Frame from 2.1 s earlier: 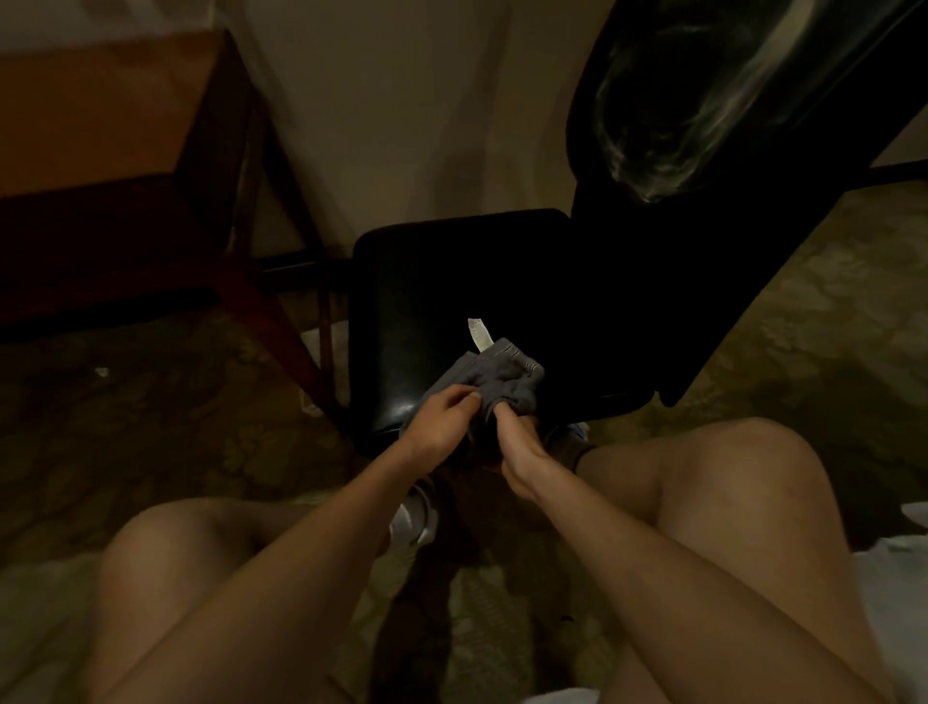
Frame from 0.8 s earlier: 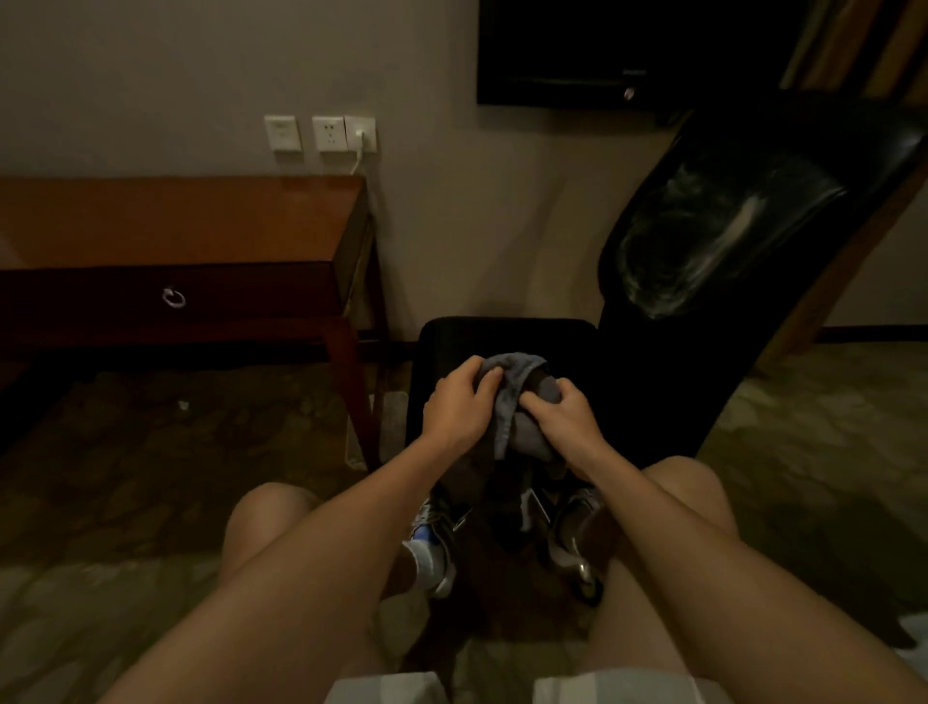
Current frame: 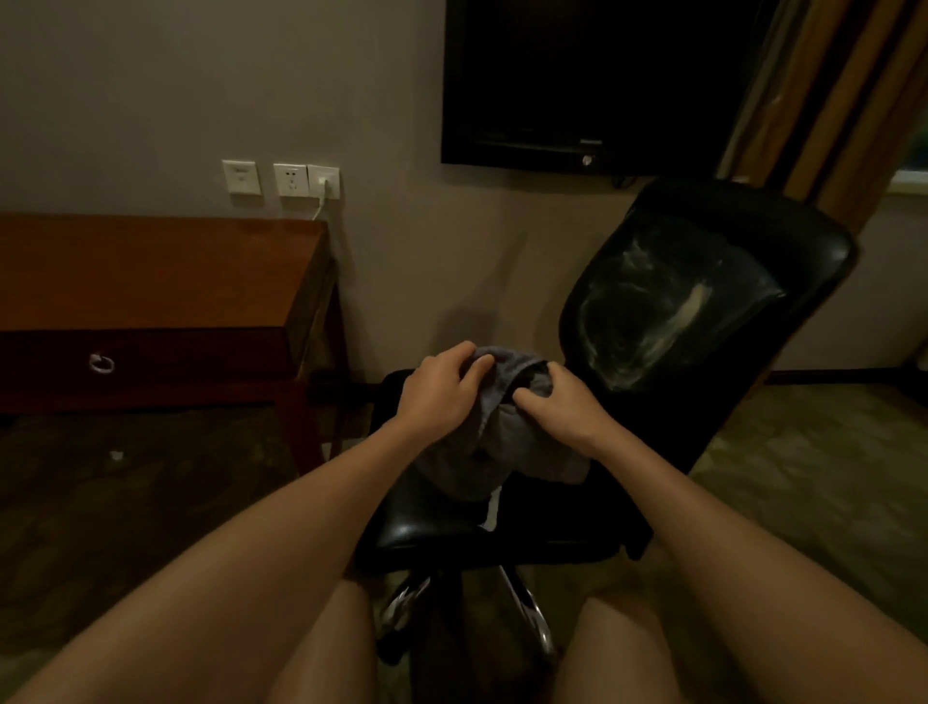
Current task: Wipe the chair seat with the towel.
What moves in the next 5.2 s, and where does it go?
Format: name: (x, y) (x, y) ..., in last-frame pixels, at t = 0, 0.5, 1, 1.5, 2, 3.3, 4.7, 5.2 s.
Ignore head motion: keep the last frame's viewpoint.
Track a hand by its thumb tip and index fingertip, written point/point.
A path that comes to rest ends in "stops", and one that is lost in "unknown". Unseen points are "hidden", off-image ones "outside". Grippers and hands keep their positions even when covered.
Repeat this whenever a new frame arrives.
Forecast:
gray towel: (500, 424) (498, 314) (570, 216) (665, 177) (669, 209) (636, 236) (614, 276) (601, 290)
left hand: (488, 354)/(477, 376) (480, 278)/(474, 293) (539, 183)/(535, 202) (630, 149)/(624, 176) (629, 206)/(624, 225) (639, 214)/(619, 228) (611, 261)/(593, 272) (592, 278)/(581, 292)
right hand: (509, 389)/(523, 377) (502, 308)/(507, 298) (574, 200)/(585, 205) (664, 147)/(676, 142) (667, 185)/(654, 167) (651, 192)/(642, 209) (632, 244)/(612, 253) (610, 262)/(587, 265)

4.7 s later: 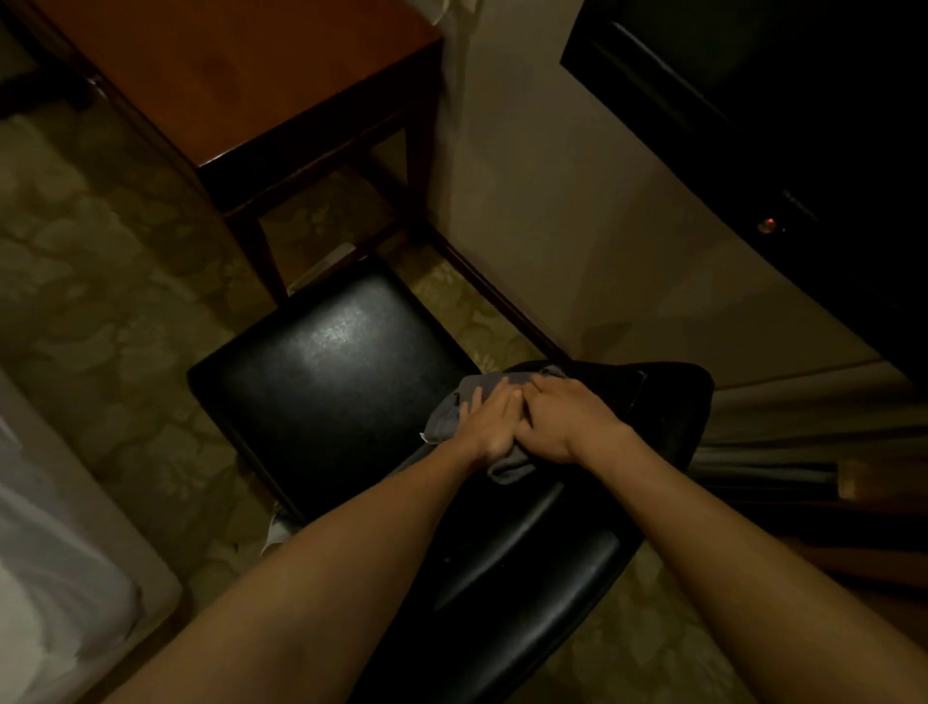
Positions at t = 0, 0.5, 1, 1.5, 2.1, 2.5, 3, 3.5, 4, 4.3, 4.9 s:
gray towel: (486, 417) (489, 408) (483, 403) (467, 415) (428, 457) (416, 462) (404, 475) (392, 494) (368, 524) (352, 537) (347, 524)
black leather swivel chair: (457, 472) (457, 472) (457, 472) (457, 472) (461, 488) (460, 504) (448, 504) (438, 514) (422, 506) (420, 511) (420, 493)
left hand: (519, 398)/(518, 382) (506, 387)/(507, 381) (492, 384)/(489, 386) (478, 389)/(477, 410) (440, 423)/(442, 433) (418, 443)/(427, 448) (419, 462)/(419, 457) (415, 491)/(418, 474) (393, 517)/(406, 498) (369, 528)/(382, 507) (359, 514)/(373, 495)
right hand: (517, 417)/(522, 394) (510, 399)/(518, 369) (493, 391)/(497, 371) (468, 387)/(479, 382) (427, 427)/(443, 414) (420, 444)/(427, 428) (419, 467)/(425, 443) (417, 501)/(428, 471) (376, 572)/(399, 503) (337, 615)/(377, 513) (305, 592)/(364, 499)

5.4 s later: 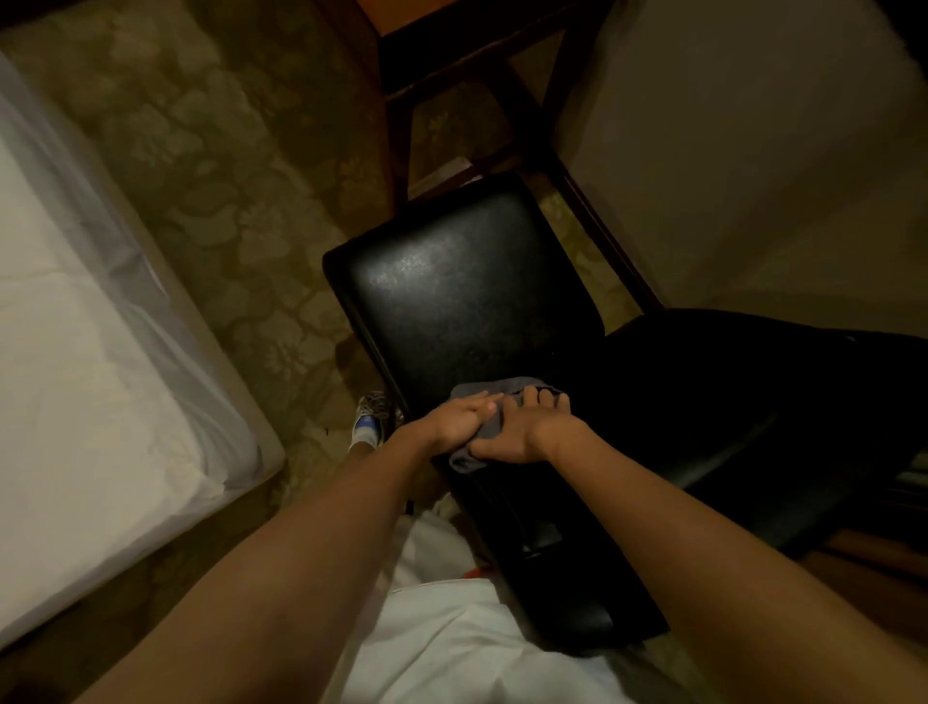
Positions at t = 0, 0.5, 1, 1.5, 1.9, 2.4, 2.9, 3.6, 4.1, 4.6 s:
gray towel: (492, 417) (482, 408) (478, 405) (487, 400) (520, 383) (565, 354) (593, 332) (556, 350) (508, 380) (475, 396)
black leather swivel chair: (558, 414) (547, 403) (547, 399) (551, 390) (560, 387) (572, 385) (579, 373) (565, 388) (549, 402) (546, 415)
left hand: (493, 408)/(501, 398) (487, 396)/(497, 397) (482, 393)/(495, 400) (485, 396)/(494, 403) (526, 375)/(530, 384) (571, 348)/(571, 353) (607, 324)/(612, 334) (570, 348)/(582, 358) (511, 384)/(504, 391) (487, 394)/(491, 407)
right hand: (467, 446)/(507, 393) (462, 427)/(496, 386) (460, 415)/(487, 388) (480, 395)/(496, 381) (520, 378)/(535, 374) (576, 349)/(583, 346) (609, 326)/(618, 324) (564, 348)/(576, 347) (511, 378)/(523, 373) (477, 399)/(487, 383)

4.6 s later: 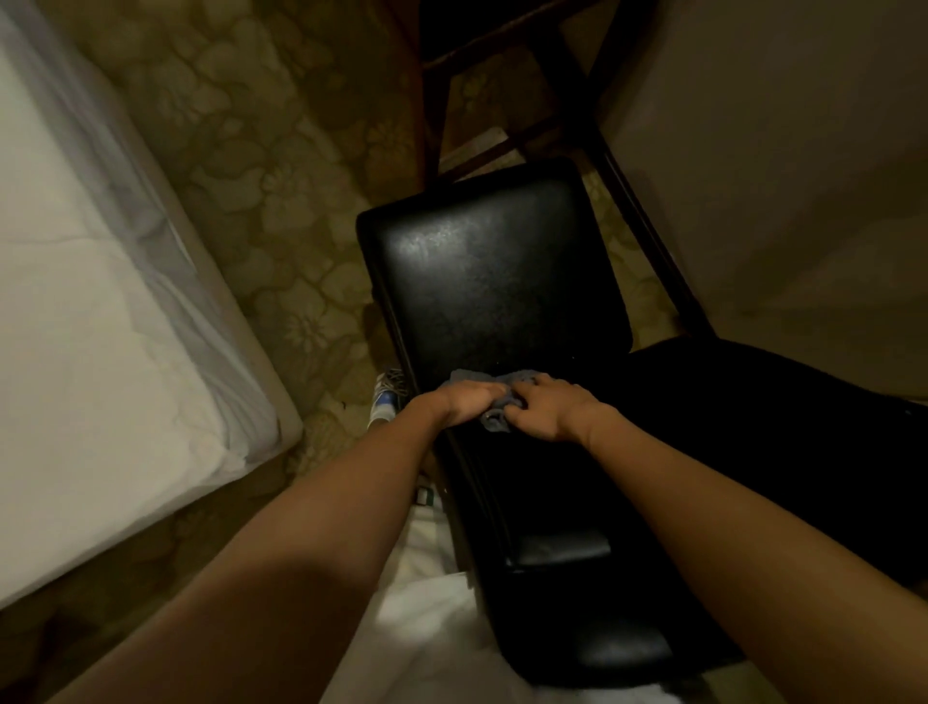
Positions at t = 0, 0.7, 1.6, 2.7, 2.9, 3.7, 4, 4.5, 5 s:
gray towel: (499, 399) (501, 433) (556, 483) (730, 471) (766, 460) (789, 403) (768, 384) (786, 404) (719, 485)
black leather swivel chair: (573, 428) (600, 434) (615, 466) (659, 476) (679, 468) (698, 424) (673, 418) (671, 435) (654, 490)
left hand: (512, 398)/(514, 411) (508, 434)/(515, 427) (604, 499)/(600, 470) (813, 501)/(807, 474) (846, 485)/(836, 461) (862, 422)/(852, 422) (825, 397)/(808, 396) (778, 399)/(765, 419) (699, 455)/(700, 491)
right hand: (502, 405)/(512, 385) (514, 464)/(509, 419) (601, 539)/(585, 477) (815, 501)/(779, 455) (853, 487)/(813, 444) (873, 417)/(839, 392) (848, 395)/(813, 373) (821, 415)/(792, 395) (736, 513)/(728, 482)

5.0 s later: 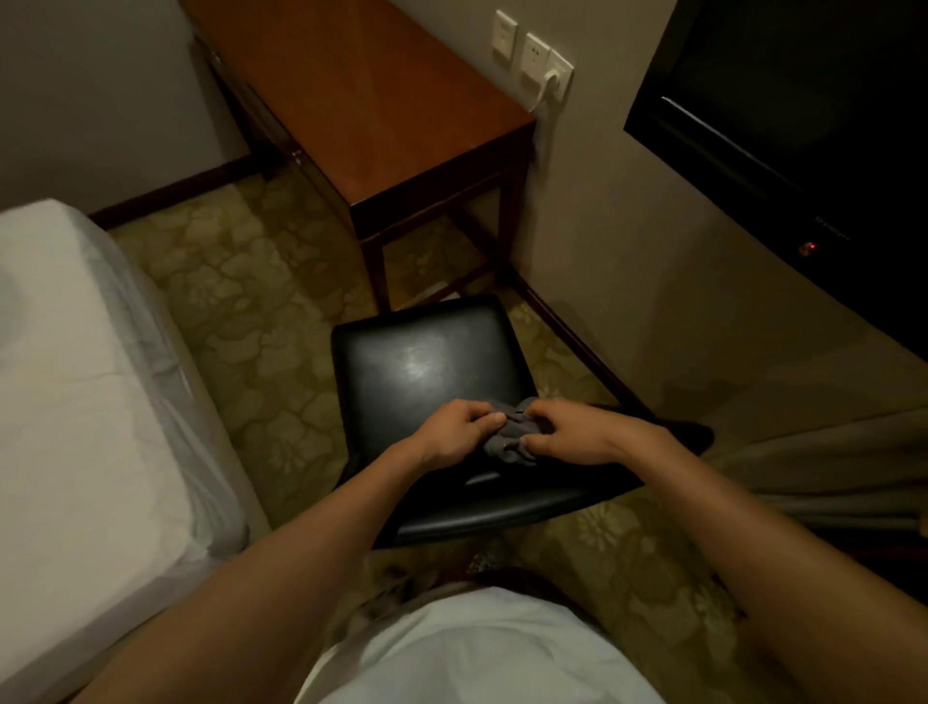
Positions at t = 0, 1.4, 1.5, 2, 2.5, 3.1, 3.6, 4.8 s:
gray towel: (513, 433) (392, 454) (396, 452) (459, 441) (460, 432) (358, 427) (244, 443) (96, 629)
black leather swivel chair: (471, 443) (452, 444) (454, 444) (452, 452) (453, 458) (447, 433) (437, 427) (454, 428)
left hand: (501, 417)/(499, 437) (387, 438)/(372, 463) (392, 442)/(382, 460) (453, 435)/(446, 452) (450, 410)/(442, 431) (357, 395)/(356, 421) (255, 403)/(274, 425) outside/(81, 549)
right hand: (520, 444)/(525, 434) (388, 472)/(406, 465) (394, 468)/(407, 465) (465, 451)/(466, 447) (466, 418)/(472, 432) (364, 411)/(366, 423) (216, 430)/(253, 408) (75, 534)/(74, 577)

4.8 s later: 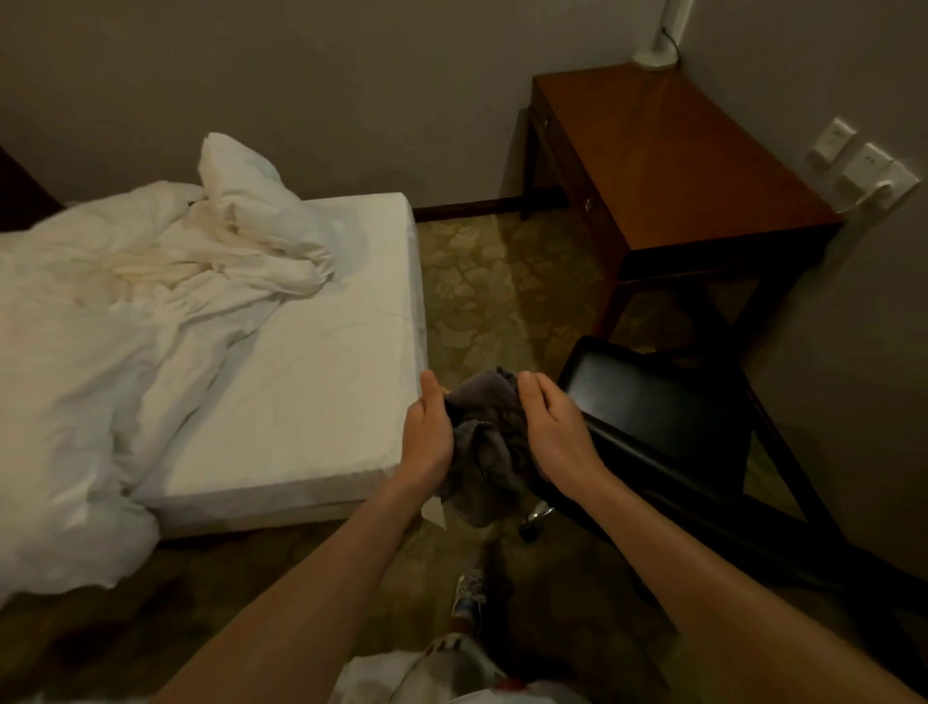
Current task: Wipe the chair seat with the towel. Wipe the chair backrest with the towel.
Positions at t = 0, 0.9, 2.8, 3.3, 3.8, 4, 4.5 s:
gray towel: (484, 443) (508, 456) (501, 615) (553, 616) (576, 651) (599, 637) (616, 581)
left hand: (424, 372)/(465, 396) (494, 473)/(495, 470) unknown
right hand: (521, 373)/(505, 400) (519, 454)/(520, 442) (528, 662)/(515, 631) (538, 676)/(536, 647) (604, 658)/(608, 631) (646, 654)/(655, 620) (667, 594)/(680, 567)

